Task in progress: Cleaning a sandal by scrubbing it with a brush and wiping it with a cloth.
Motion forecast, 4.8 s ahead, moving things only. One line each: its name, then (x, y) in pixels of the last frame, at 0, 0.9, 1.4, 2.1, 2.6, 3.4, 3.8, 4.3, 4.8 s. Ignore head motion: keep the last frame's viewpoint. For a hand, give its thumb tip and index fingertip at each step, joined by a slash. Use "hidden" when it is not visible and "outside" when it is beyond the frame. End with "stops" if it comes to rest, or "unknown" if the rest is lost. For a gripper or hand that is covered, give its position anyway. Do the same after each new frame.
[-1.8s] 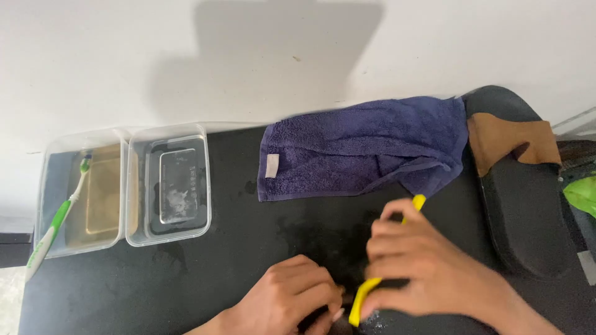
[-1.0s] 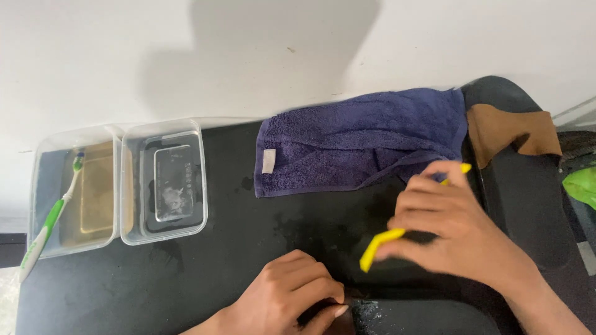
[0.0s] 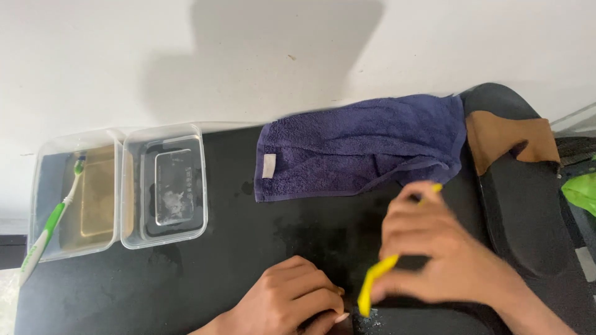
yellow scrub brush: (398, 249) (391, 266) (391, 268) (402, 248) (404, 244) (405, 251) (406, 243) (405, 263) (403, 242)
black sandal with dark brown strap: (386, 323) (352, 323) (350, 323) (384, 319) (384, 320) (386, 322) (384, 320) (387, 322) (384, 318)
right hand: (362, 299)/(384, 275) (361, 321)/(389, 289) (356, 315)/(391, 293) (362, 297)/(395, 270) (363, 294)/(396, 267) (371, 304)/(400, 271) (365, 288)/(401, 264) (373, 315)/(403, 283) (361, 284)/(398, 265)

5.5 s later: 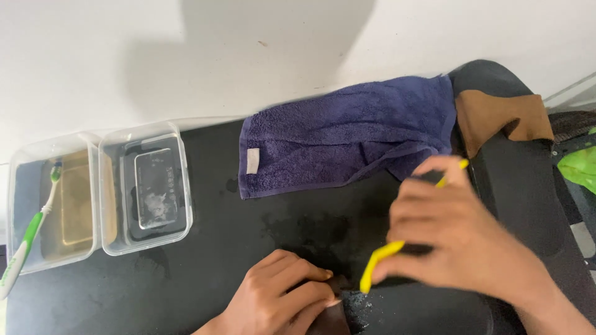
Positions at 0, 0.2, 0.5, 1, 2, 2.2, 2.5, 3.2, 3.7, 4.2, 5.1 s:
yellow scrub brush: (412, 228) (389, 249) (391, 242) (424, 206) (400, 266) (404, 259) (408, 259) (413, 273) (406, 241) (426, 212) (377, 258)
black sandal with dark brown strap: (377, 314) (376, 318) (374, 315) (377, 312) (361, 315) (361, 309) (359, 307) (351, 304) (359, 302) (365, 306) (332, 306)
left hand: (333, 294)/(328, 297) (333, 296)/(329, 301) (337, 295)/(335, 282) (344, 300)/(349, 297) (336, 306)/(345, 279) (333, 296)/(339, 262) (324, 296)/(334, 260) (315, 287)/(334, 271) (317, 285)/(329, 267) (330, 295)/(335, 273) (328, 289)/(332, 283)
right hand: (365, 286)/(390, 260) (346, 293)/(387, 275) (344, 285)/(387, 269) (358, 241)/(388, 233) (336, 291)/(374, 294) (346, 275)/(380, 287) (345, 279)/(375, 281) (394, 295)/(372, 279) (372, 256)/(375, 246) (385, 233)/(402, 220) (344, 298)/(351, 289)

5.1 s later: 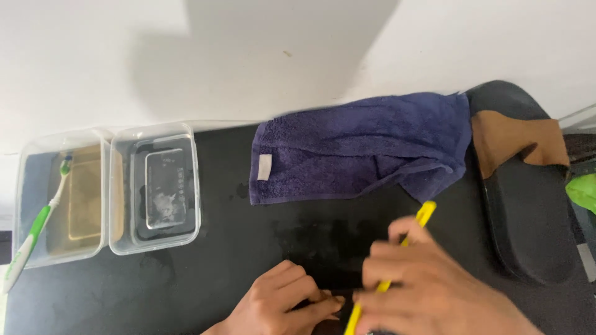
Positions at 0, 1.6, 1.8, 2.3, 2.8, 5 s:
yellow scrub brush: (388, 274) (420, 219) (448, 210) (463, 210) (398, 263) (387, 306)
black sandal with dark brown strap: (340, 321) (325, 329) (348, 311) (366, 273) (359, 266) (337, 251)
left hand: (336, 303)/(340, 297) outside/(302, 334) (312, 311)/(317, 298) (352, 332)/(356, 301) (339, 298)/(349, 292) unknown
right hand: (354, 315)/(360, 305) (366, 247)/(377, 252) (395, 219)/(399, 230) (409, 223)/(416, 237) (352, 280)/(392, 294) (336, 294)/(361, 317)

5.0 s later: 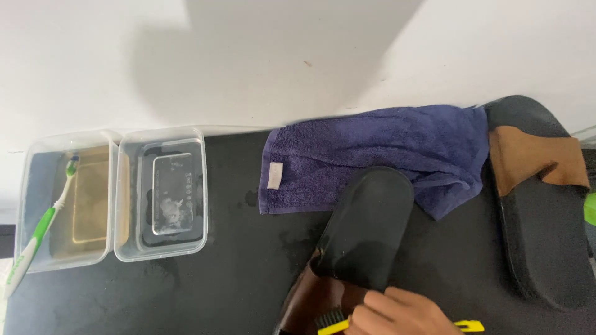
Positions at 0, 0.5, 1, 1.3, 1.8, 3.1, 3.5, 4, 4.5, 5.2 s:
yellow scrub brush: (400, 327) (427, 277) (397, 328) (418, 330) (387, 316) (417, 313) (408, 311) (404, 304) (438, 263) (434, 262)
black sandal with dark brown strap: (349, 265) (356, 263) (356, 272) (361, 273) (361, 273) (366, 285) (367, 285) (367, 288) (370, 300) (371, 298)
right hand: (348, 311)/outside (381, 282)/(383, 278) (352, 300)/(367, 323) (318, 301)/(324, 309) (333, 316)/(340, 324) outside (362, 332)/(384, 326) (363, 327)/(363, 330) (375, 278)/(378, 278) (364, 274)/(380, 274)

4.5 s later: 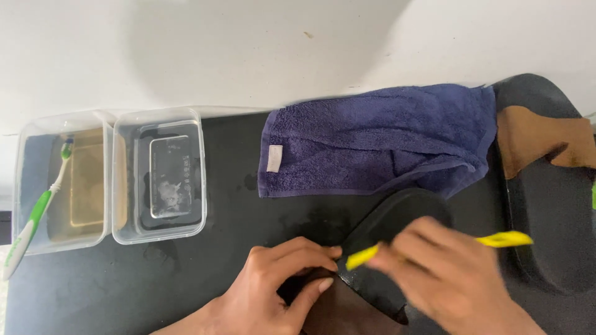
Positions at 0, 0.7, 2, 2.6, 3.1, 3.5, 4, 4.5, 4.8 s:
yellow scrub brush: (438, 247) (434, 246) (415, 274) (420, 266) (397, 282) (483, 222) (466, 227) (408, 277) (439, 247)
black sandal with dark brown strap: (368, 284) (369, 282) (366, 278) (368, 276) (368, 272) (376, 280) (375, 279) (371, 279) (374, 284)
left hand: (330, 279)/(337, 271) (326, 278)/(337, 260) (332, 283)/(337, 281) (334, 285)/(337, 283) (336, 287)/(338, 279) (339, 288)/(339, 285) (339, 288)/(338, 285) (338, 285)/(342, 273) (338, 289)/(342, 277)
right hand: (373, 262)/(377, 262) (362, 258)/(379, 258) (369, 294)/(373, 298) (365, 275)/(371, 283) (358, 308)/(366, 311) (405, 227)/(432, 241) (397, 233)/(404, 238) (361, 296)/(373, 301) (383, 261)/(380, 264)

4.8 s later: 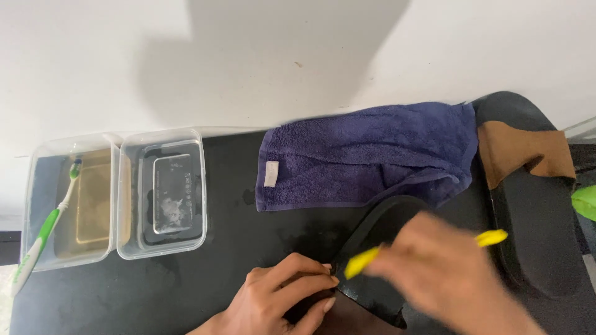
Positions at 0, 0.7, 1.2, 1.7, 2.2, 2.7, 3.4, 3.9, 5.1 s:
yellow scrub brush: (424, 251) (423, 260) (441, 242) (460, 234) (419, 298) (428, 296) (450, 266) (448, 250) (440, 265)
black sandal with dark brown strap: (366, 288) (366, 287) (366, 283) (368, 286) (365, 286) (348, 275) (353, 277) stops
left hand: (332, 295)/(336, 282) (330, 292)/(335, 273) (331, 294)/(336, 283) (333, 297)/(338, 289) (340, 310)/(339, 291) (338, 314)/(349, 309) outside/(362, 320) stops
right hand: (373, 267)/(371, 269) (359, 263)/(375, 263) (378, 242)/(390, 245) (390, 222)/(407, 230) (377, 333)/(410, 333) (380, 327)/(397, 329) (406, 297)/(412, 298) (392, 271)/(392, 278) (386, 284)/(396, 297)

